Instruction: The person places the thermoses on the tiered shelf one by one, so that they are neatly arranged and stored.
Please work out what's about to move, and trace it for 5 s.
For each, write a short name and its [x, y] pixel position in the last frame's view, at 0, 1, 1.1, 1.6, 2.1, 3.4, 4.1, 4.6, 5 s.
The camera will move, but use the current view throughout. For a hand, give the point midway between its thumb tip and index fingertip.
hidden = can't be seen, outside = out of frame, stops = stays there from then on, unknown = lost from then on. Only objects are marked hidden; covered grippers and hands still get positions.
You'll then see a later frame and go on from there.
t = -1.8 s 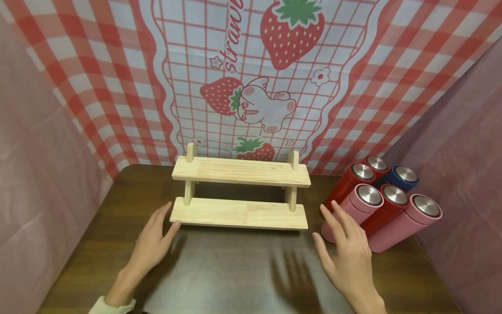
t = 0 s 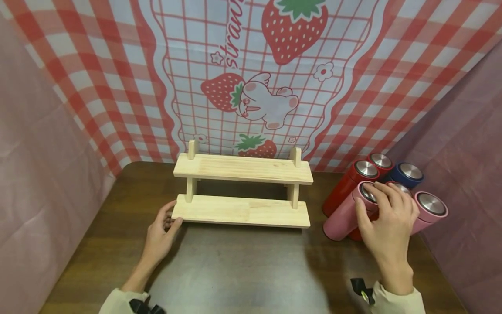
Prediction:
pink thermos with steel lid: [351, 212] [350, 212] [350, 211] [346, 212] [342, 212] [338, 212] [340, 209] [334, 197] [319, 188]
right hand: [364, 191] [364, 193] [364, 193] [355, 193] [345, 194] [345, 196] [360, 192] [352, 178] [337, 166]

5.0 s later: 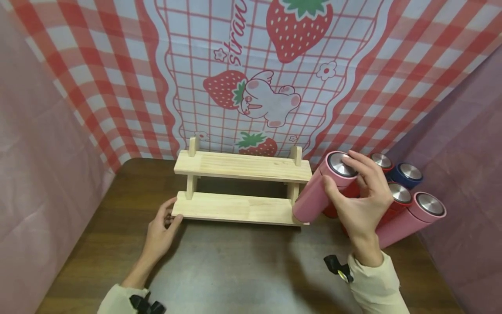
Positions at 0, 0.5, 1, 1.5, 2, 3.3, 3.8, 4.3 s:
pink thermos with steel lid: [323, 188] [304, 175] [280, 161] [264, 149] [246, 142] [219, 132] [217, 128] [215, 126]
right hand: [340, 165] [317, 153] [289, 134] [271, 120] [251, 113] [218, 103] [219, 101] [214, 99]

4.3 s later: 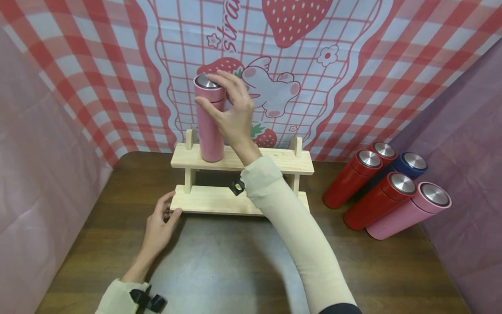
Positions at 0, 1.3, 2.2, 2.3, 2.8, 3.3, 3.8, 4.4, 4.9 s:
right hand: [209, 90] [207, 87] [238, 106] [244, 113] [280, 132] [318, 143] [331, 163] [353, 165] [361, 161]

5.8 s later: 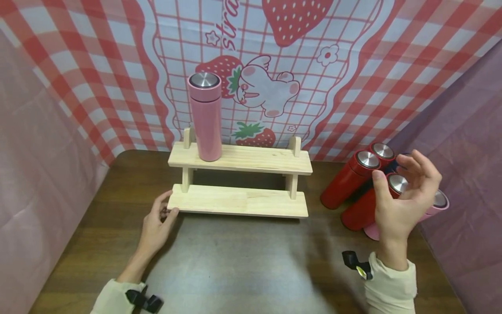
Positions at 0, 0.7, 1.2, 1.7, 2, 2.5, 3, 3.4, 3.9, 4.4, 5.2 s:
red thermos with steel lid: [373, 204] [373, 204] [373, 204] [373, 204] [373, 204] [373, 204] [373, 204] [373, 204] [373, 204] [378, 202] [382, 194]
right hand: [396, 160] [418, 163] [410, 169] [408, 173] [408, 175] [404, 178] [397, 182] [394, 184] [394, 184] [392, 185] [402, 176]

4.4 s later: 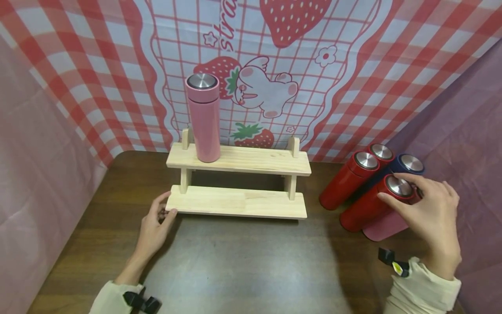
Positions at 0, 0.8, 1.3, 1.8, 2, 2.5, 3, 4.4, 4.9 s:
red thermos with steel lid: [375, 203] [378, 195] [369, 194] [356, 191] [355, 192] [350, 184] [336, 172] [293, 141] [286, 137]
right hand: [390, 186] [400, 177] [390, 173] [381, 169] [379, 170] [373, 160] [359, 143] [307, 108] [298, 104]

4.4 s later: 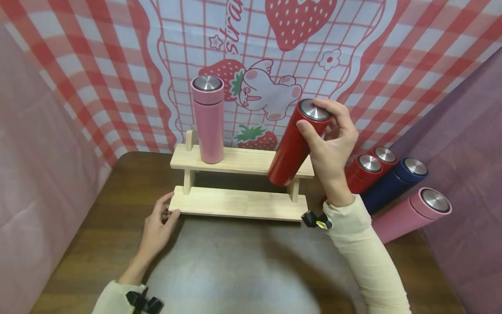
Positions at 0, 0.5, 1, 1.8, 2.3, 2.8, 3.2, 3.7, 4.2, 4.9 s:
red thermos with steel lid: [297, 143] [290, 139] [281, 134] [261, 128] [257, 126] stops
right hand: [311, 110] [303, 106] [293, 100] [268, 95] [264, 92] [259, 93] [259, 93] [262, 92] [268, 90] [295, 108]

